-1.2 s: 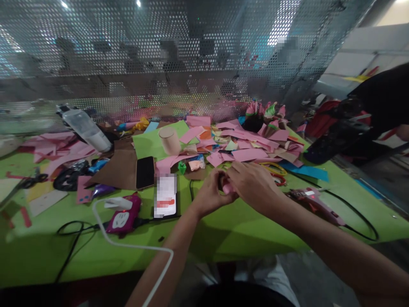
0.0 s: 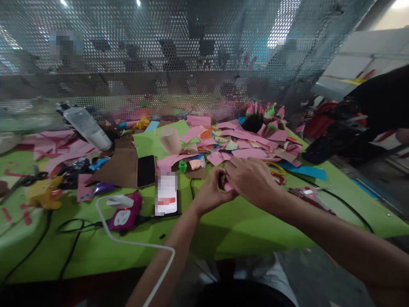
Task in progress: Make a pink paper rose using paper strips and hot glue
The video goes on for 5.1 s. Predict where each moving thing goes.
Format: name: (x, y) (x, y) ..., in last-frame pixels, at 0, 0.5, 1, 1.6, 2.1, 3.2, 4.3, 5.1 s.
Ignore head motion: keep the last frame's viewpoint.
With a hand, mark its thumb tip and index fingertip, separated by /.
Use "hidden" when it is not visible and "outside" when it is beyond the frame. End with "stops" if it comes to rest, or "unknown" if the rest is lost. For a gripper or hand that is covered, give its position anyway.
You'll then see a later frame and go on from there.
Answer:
pink paper rose: (226, 183) (226, 179) (226, 180) (226, 180) (222, 177) (224, 182) (223, 181) (215, 171)
left hand: (238, 191)/(226, 179) (237, 187)/(223, 175) (237, 189)/(224, 174) (238, 189)/(223, 175) (233, 185)/(219, 171) (229, 194)/(222, 171) (229, 193)/(221, 172) (221, 178)/(211, 168)
right hand: (233, 174)/(232, 175) (232, 166)/(233, 168) (230, 172)/(231, 175) (229, 169)/(230, 171) (237, 164)/(238, 165) (231, 172)/(231, 177) (228, 170)/(228, 175) (228, 162)/(221, 164)

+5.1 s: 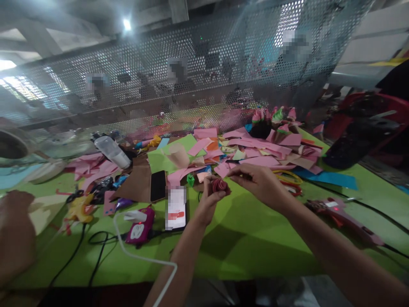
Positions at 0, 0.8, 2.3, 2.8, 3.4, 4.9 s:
pink paper rose: (220, 185) (220, 186) (220, 185) (219, 184) (217, 183) (225, 191)
left hand: (225, 193)/(216, 182) (215, 177)/(223, 183) (218, 180)/(222, 181) (216, 180)/(220, 180) (217, 184)/(217, 180) (233, 203)/(229, 182)
right hand: (230, 177)/(225, 178) (230, 186)/(225, 187) (228, 190)/(222, 188) (229, 189)/(225, 188) (230, 189)/(227, 191) (236, 187)/(234, 191)

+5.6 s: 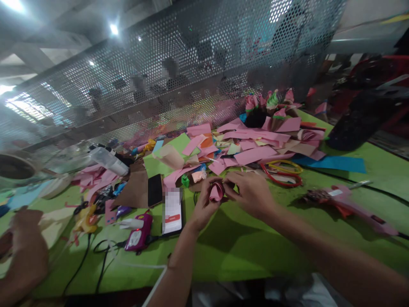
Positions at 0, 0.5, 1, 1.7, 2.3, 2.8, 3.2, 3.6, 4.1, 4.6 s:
pink paper rose: (217, 191) (216, 188) (209, 185) (213, 188) stops
pink hot glue gun: (343, 201) (343, 201) (350, 201) (305, 198) (264, 196) (255, 193) (253, 200) stops
left hand: (223, 202)/(221, 182) (221, 197)/(220, 181) (216, 192)/(215, 177) (218, 197)/(218, 180) stops
right hand: (226, 185)/(226, 189) (301, 181)/(295, 179) (355, 213)/(353, 207) (288, 202)/(286, 210) (251, 201)/(240, 191) (248, 197)/(240, 191) (251, 200)/(256, 205) (254, 199)/(257, 204) (251, 199)/(254, 204) (252, 201)/(257, 206)

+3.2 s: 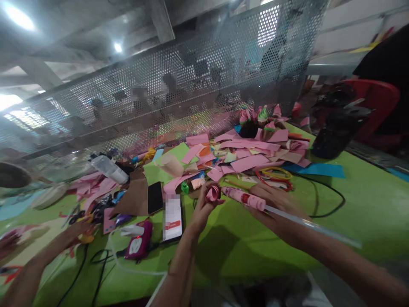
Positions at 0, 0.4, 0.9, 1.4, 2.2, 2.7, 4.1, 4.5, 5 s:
pink hot glue gun: (248, 200) (248, 200) (246, 199) (248, 200) (306, 181) (324, 199) (328, 202) stops
right hand: (248, 203)/(252, 208) (250, 202)/(253, 207) (247, 202)/(250, 207) (249, 204)/(253, 209) (289, 190)/(286, 190) (322, 198)/(337, 199) (225, 190)/(228, 195) (226, 189)/(229, 192) (226, 188)/(228, 190)

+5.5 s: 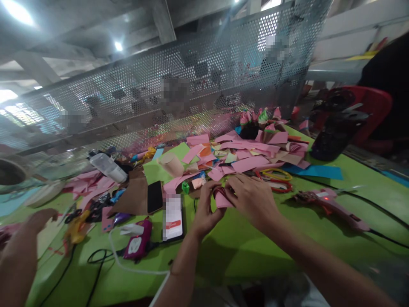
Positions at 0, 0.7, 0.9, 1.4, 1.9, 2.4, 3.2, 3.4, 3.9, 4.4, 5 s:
pink paper rose: (221, 198) (214, 192) (214, 191) (213, 190) (212, 188) (213, 186) (218, 188) (217, 188) (216, 185) (223, 187) (224, 189)
left hand: (225, 205)/(221, 185) (222, 198)/(216, 184) (220, 198)/(214, 183) (218, 196)/(214, 184) (217, 194)/(212, 183) (216, 191)/(214, 181) (226, 195)/(222, 183) (224, 192)/(222, 184) (221, 191)/(220, 183) (230, 199)/(225, 187) (228, 200)/(225, 184)
right hand: (227, 186)/(229, 190) (228, 184)/(225, 185) (229, 189)/(220, 187) (228, 190)/(214, 184) (230, 187)/(218, 183) (227, 191)/(223, 190) (228, 192)/(226, 195) (229, 192)/(225, 194) (229, 190)/(222, 184) (228, 190)/(226, 189) (227, 194)/(224, 197)

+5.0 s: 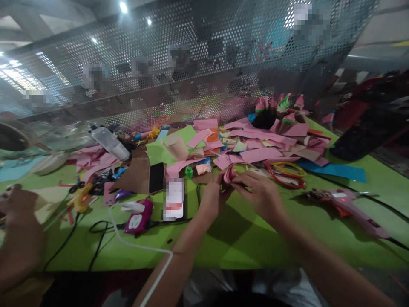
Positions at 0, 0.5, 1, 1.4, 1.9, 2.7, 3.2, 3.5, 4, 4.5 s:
pink paper rose: (229, 177) (229, 176) (223, 173) (223, 173) (223, 175) (227, 175) (227, 174) (227, 173) (221, 173) (220, 173)
left hand: (231, 188)/(230, 173) (232, 191)/(231, 171) (223, 176)/(225, 169) (226, 178)/(225, 169) (228, 181)/(226, 168) (230, 182)/(228, 168) (229, 180)/(230, 171) (229, 180)/(230, 171) (224, 177)/(222, 167) (223, 177)/(220, 168)

